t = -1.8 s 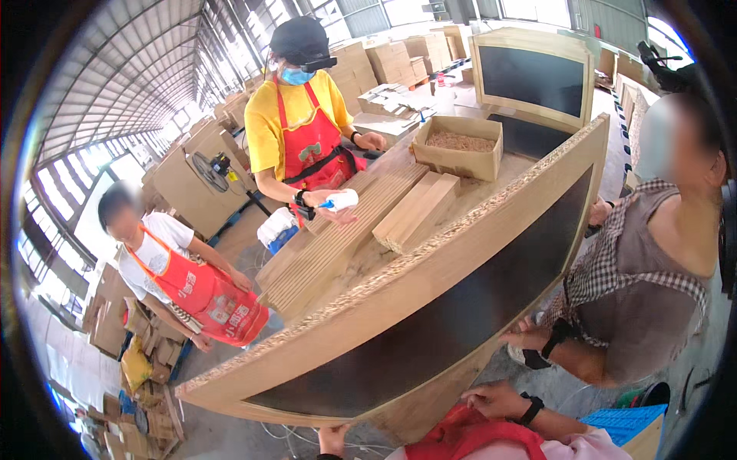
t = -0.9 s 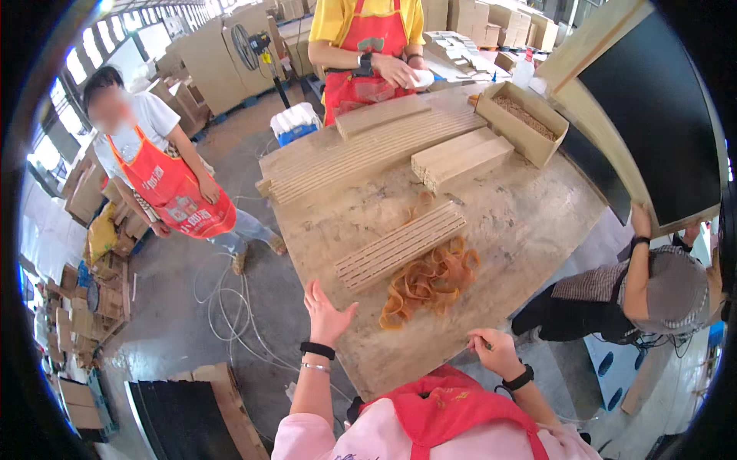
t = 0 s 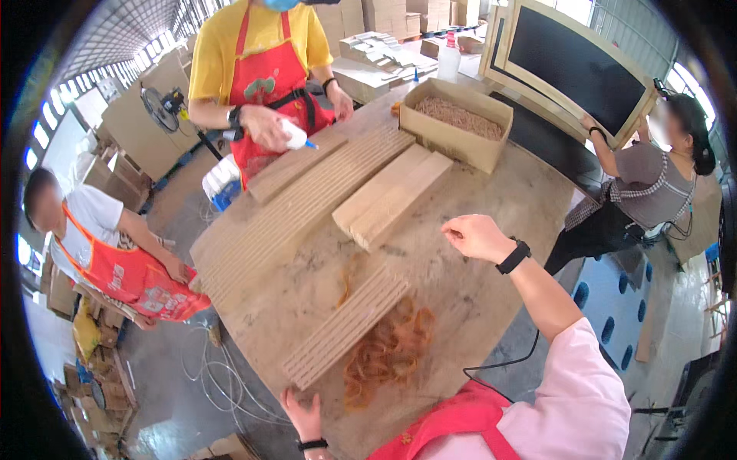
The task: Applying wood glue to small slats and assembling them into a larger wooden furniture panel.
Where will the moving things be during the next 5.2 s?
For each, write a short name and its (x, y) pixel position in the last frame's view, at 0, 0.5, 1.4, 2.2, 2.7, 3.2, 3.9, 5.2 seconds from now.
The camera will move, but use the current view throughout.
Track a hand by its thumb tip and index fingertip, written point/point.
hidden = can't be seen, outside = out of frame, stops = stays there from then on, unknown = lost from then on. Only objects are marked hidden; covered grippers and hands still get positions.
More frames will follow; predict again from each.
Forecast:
bundle of long grooved slats: (311, 209) (311, 209) (311, 209) (305, 238) (315, 235) (300, 254) (458, 366) (452, 299)
left hand: (315, 398)/(288, 387) (294, 416)/(270, 407) (247, 322)/(224, 312) (273, 278)/(260, 256) (268, 275)/(262, 263) (253, 317)/(237, 296) (403, 436)/(387, 418) (378, 394)/(359, 372)
right hand: (450, 234)/(446, 232) (415, 156)/(411, 155) (312, 242)/(288, 223) (316, 242)/(294, 226) (331, 215)/(324, 210) (329, 230)/(311, 220) (476, 361)/(452, 356) (479, 129)/(480, 129)

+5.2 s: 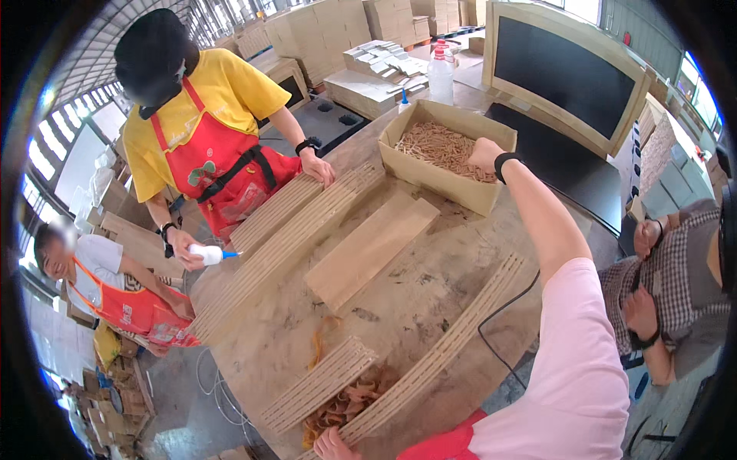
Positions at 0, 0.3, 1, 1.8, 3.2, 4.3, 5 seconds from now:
bundle of long grooved slats: (435, 360) (454, 368) (438, 363) (364, 428) stops
handful of wooden dowels: hidden hidden (489, 151) (371, 410) outside outside (356, 459)
left hand: (353, 446)/(335, 427) (358, 445)/(340, 428) (353, 446)/(338, 427) (360, 459)/(336, 448) outside outside outside/(289, 459)
right hand: (472, 162)/(475, 162) (483, 177)/(489, 175) (476, 139)/(478, 146) (352, 393)/(347, 400) (348, 447)/(345, 455) stops

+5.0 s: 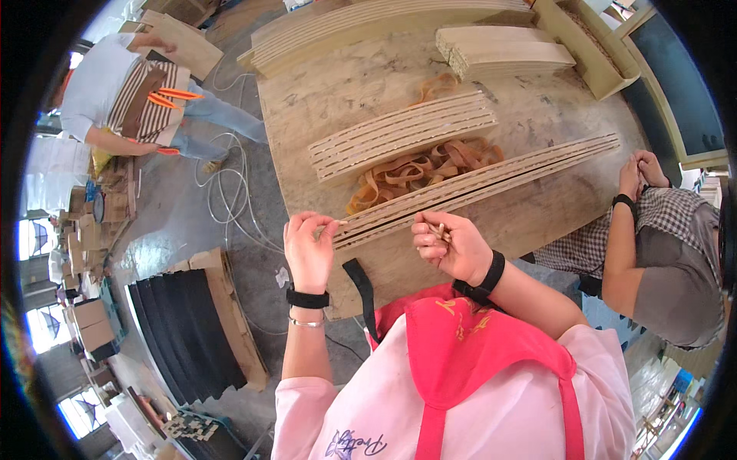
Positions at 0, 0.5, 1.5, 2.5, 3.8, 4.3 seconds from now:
handful of wooden dowels: (439, 232) (437, 235) (429, 239) (423, 244) (431, 247) (429, 247)
left hand: (333, 224)/(327, 221) (339, 227)/(339, 225) (431, 263)/(432, 251) (406, 254)/(403, 244) (327, 246)/(326, 239) (332, 246)/(336, 235)
right hand: (428, 213)/(425, 219) (426, 216)/(423, 222) (421, 220)/(395, 230) (421, 220)/(406, 230) (424, 224)/(413, 235) (424, 225)/(413, 236)

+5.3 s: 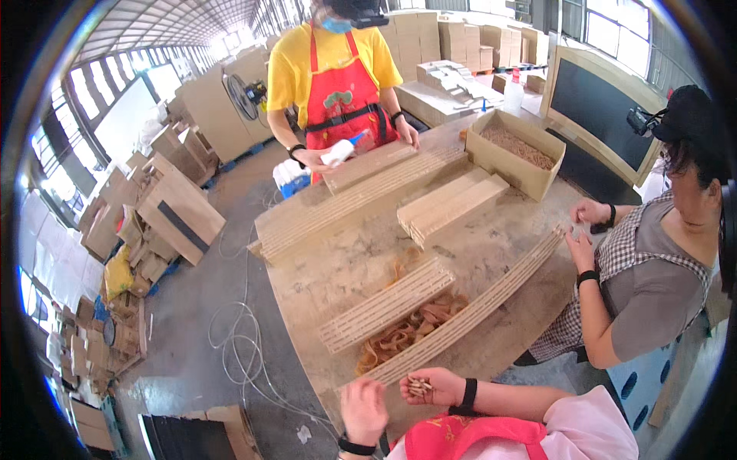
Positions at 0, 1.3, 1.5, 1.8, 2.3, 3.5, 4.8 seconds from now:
bundle of long grooved slats: (478, 313) (478, 313) (478, 313) (478, 313) (478, 313) (478, 313) (463, 323)
left hand: (382, 392)/(378, 386) (418, 395)/(421, 383) (407, 396)/(408, 391) (338, 399)/(335, 397) (342, 398)/(339, 396) (401, 392)/(395, 386) (362, 398)/(361, 394)

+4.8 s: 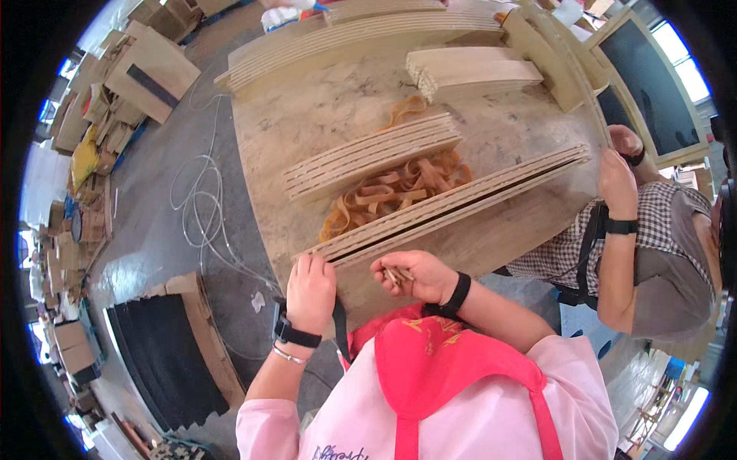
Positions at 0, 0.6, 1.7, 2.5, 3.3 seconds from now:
handful of wooden dowels: (397, 276) (462, 195) hidden hidden hidden
left hand: (326, 277)/(324, 272) (317, 250)/(301, 233) (323, 268)/(304, 242) (298, 239)/(274, 219) (279, 252)/(268, 239)
right hand: (385, 258)/(375, 268) (454, 176)/(446, 183) (499, 54)/(507, 64) (382, 198)/(366, 156) (386, 175)/(385, 172)

